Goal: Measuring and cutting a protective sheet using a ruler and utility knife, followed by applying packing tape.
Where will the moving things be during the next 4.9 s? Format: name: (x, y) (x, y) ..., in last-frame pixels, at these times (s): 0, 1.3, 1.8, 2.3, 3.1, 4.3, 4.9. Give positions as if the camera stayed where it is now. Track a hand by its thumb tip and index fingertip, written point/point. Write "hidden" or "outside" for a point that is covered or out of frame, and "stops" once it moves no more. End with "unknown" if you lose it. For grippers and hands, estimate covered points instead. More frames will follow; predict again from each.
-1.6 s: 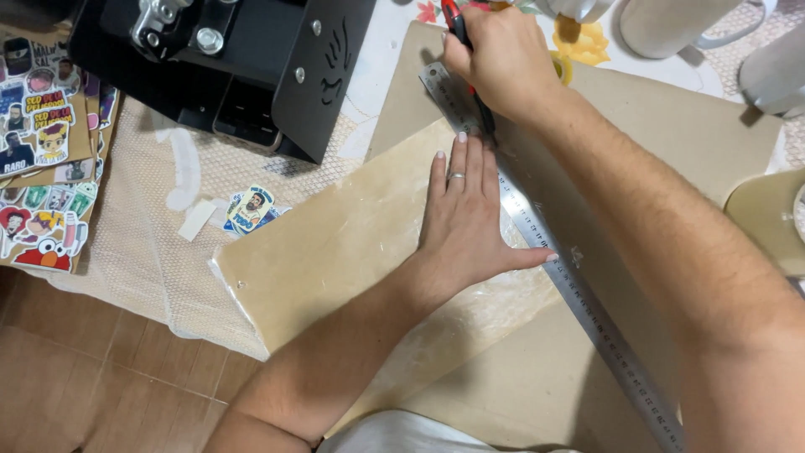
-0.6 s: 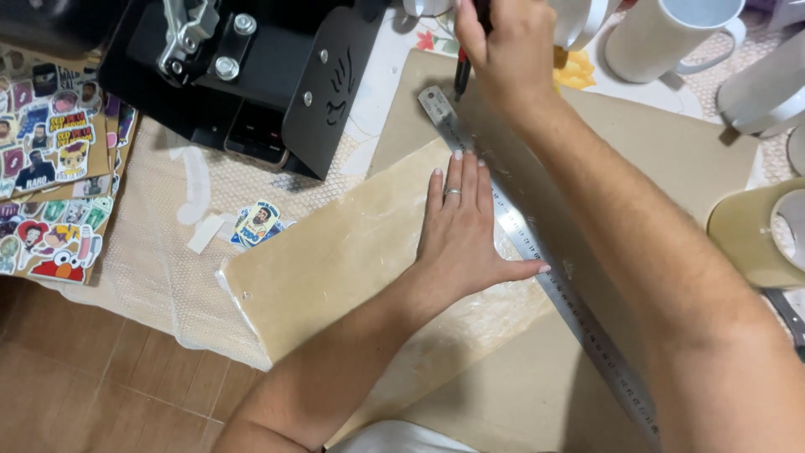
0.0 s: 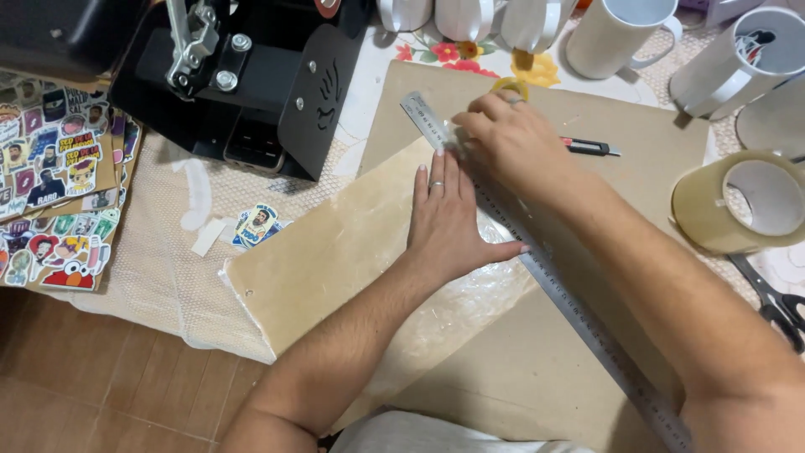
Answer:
thin clear tape offcut: (484, 170) (492, 176) (534, 226) (483, 182) (543, 242) (678, 348) (667, 145)
left hand: (528, 248)/(461, 157) (532, 249)/(466, 163) (532, 252)/(465, 164) (532, 251)/(466, 165) (528, 251)/(463, 161) (523, 223)/(457, 141) (597, 77)/(681, 100)
right hand: (468, 133)/(462, 114) (507, 148)/(504, 145) (599, 255)/(600, 256) (481, 174)/(477, 155) (567, 265)/(569, 259) (756, 293)/(770, 287) (687, 137)/(691, 133)

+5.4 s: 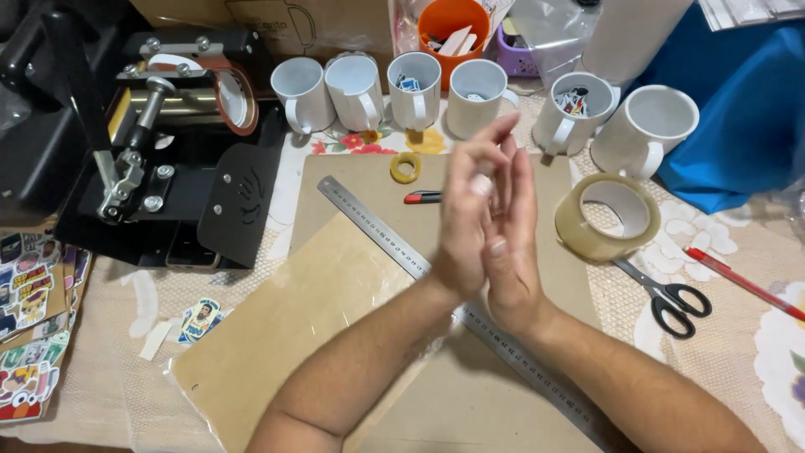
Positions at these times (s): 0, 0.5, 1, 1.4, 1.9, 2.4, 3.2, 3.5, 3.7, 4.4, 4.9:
long steel ruler: (463, 312) (463, 312) (463, 312) (463, 312) (463, 312) (470, 319) (473, 289) (502, 229) (563, 199) (767, 228) (566, 248)
glossy tape-covered brown sheet: (308, 327) (308, 327) (308, 327) (308, 327) (308, 327) (308, 327) (337, 348) (329, 345) (317, 349) (358, 278) (318, 319)
thin clear tape offcut: (513, 210) (557, 230) (609, 253) hidden hidden hidden hidden hidden hidden hidden hidden
left hand: (460, 166)/(487, 146) (530, 261)/(528, 149) (605, 336)/(602, 211) (391, 189)/(434, 95) (380, 144)/(447, 112) (352, 240)/(339, 214) (277, 283)/(270, 287) (274, 284)/(266, 289) (281, 271)/(275, 270) (407, 327)/(407, 308) (337, 403)/(352, 400)
right hand: (499, 231)/(527, 143) (669, 192)/(608, 115) (769, 250)/(723, 82) (461, 316)/(472, 210) (642, 226)/(658, 207) (513, 373)/(525, 320) (547, 337)/(539, 329) (597, 328)/(598, 301) (626, 333)/(638, 280) (733, 342)/(735, 287) (611, 361)/(613, 315)

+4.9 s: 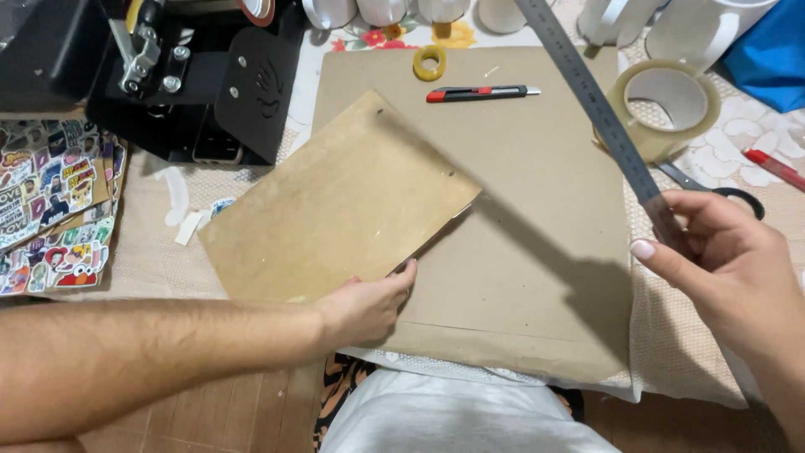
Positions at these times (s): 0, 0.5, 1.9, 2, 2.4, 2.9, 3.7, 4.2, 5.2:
long steel ruler: (601, 116) (522, 158) (534, 236) (534, 236) (534, 236) (562, 221) (572, 192) (536, 136) (493, 195)
glossy tape-covered brown sheet: (337, 208) (342, 193) (377, 198) (377, 198) (377, 198) (377, 198) (441, 228) (390, 229) (364, 236)
small dark portrait sticker: hidden hidden (461, 139) (396, 164) (330, 215) (219, 209) stops
left hand: (355, 289)/(369, 290) (335, 280)/(340, 271) (411, 198)/(406, 162) (377, 192)/(367, 163) (332, 218)/(325, 206) (212, 208)/(200, 199) (430, 121)/(420, 127) (363, 123)/(357, 129) (428, 206)/(429, 167)
right hand: (637, 250)/(647, 205) (570, 238)/(579, 195) (466, 143)/(468, 129) (411, 165)/(415, 149) (348, 217)/(340, 196) (580, 230)/(597, 195) (614, 244)/(623, 247) (599, 263)/(616, 220) (509, 256)/(487, 224)

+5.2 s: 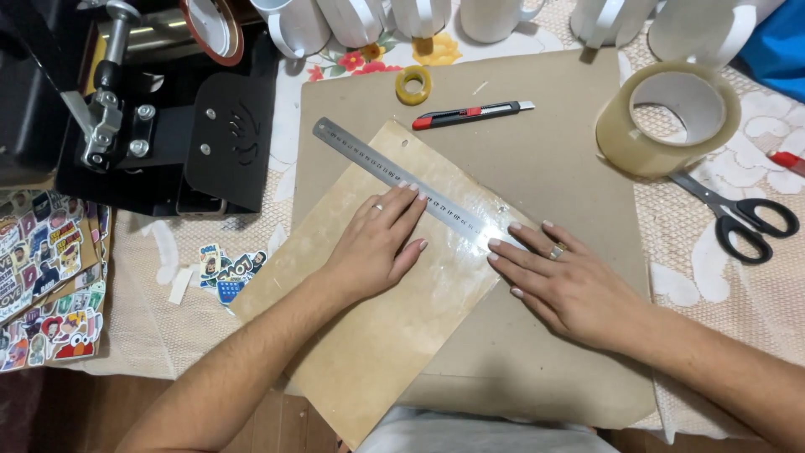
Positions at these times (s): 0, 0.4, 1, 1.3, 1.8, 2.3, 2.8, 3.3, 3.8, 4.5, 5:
red and black utility knife: (472, 115) (472, 115) (472, 115) (456, 114) (538, 165) (648, 279) (656, 278) (599, 307) (535, 246) (539, 239) (541, 235)
long steel ruler: (493, 239) (515, 217) (517, 222) (522, 227) (515, 227) (518, 230) (516, 243) (509, 260) (494, 233) (491, 223) (491, 220)
left hand: (425, 241)/(423, 199) (461, 234)/(447, 177) (437, 231)/(442, 196) (463, 208)/(405, 156) (464, 201)/(399, 144) (462, 192)/(403, 137) (451, 178)/(390, 129) (453, 190)/(397, 141) (461, 209)/(395, 136) stops
right hand: (517, 292)/(490, 258) (540, 269)/(510, 244) (515, 177)/(494, 140) (479, 119)/(468, 104) (542, 170)/(560, 167) (606, 313)/(620, 281) (612, 312)/(619, 279) (568, 343)/(576, 315) (524, 284)/(517, 272) (533, 285)/(517, 267) (533, 279)/(520, 264)

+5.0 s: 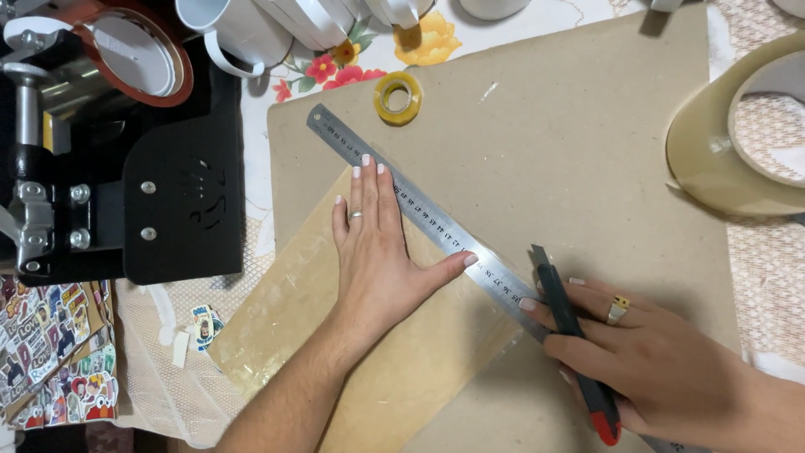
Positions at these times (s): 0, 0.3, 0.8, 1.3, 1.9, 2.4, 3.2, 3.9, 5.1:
red and black utility knife: (571, 340) (574, 338) (573, 337) (574, 341) (612, 286) (597, 302) (397, 175) (372, 184) (411, 212)
long steel ruler: (506, 287) (507, 289) (507, 290) (508, 292) (517, 304) (520, 315) (541, 284) (547, 278) (547, 278)
right hand: (565, 370)/(546, 348) (567, 371)/(545, 345) (568, 372)/(542, 343) (571, 370)/(549, 350) (562, 376)/(589, 332) (560, 369)/(576, 329) (409, 177)/(397, 155) (386, 183)/(372, 163) (423, 210)/(410, 189)

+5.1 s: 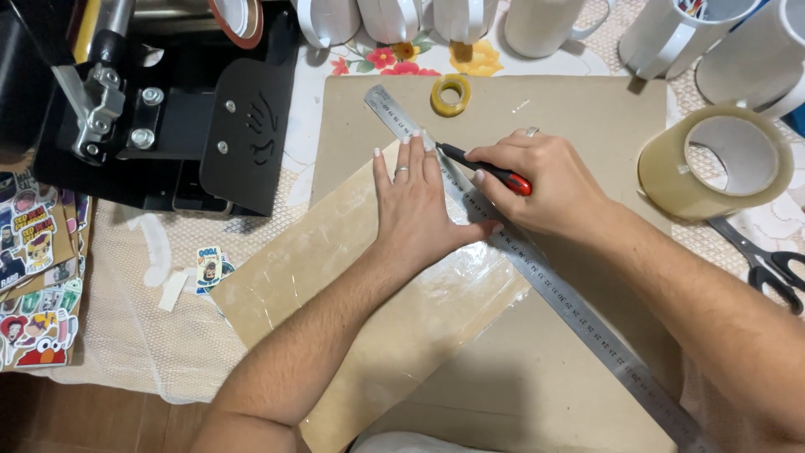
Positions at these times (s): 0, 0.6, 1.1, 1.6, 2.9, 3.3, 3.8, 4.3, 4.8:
red and black utility knife: (483, 169) (521, 208) (553, 242) (589, 279) (471, 79) (426, 89) (404, 92) (385, 65) (439, 108)
right hand: (480, 175)/(469, 159) (519, 216)/(507, 198) (554, 251)/(537, 232) (594, 293)/(573, 267) (452, 90)/(487, 99) (411, 89)/(444, 95) (393, 92)/(425, 93) (374, 64)/(399, 67) (433, 121)/(419, 93)

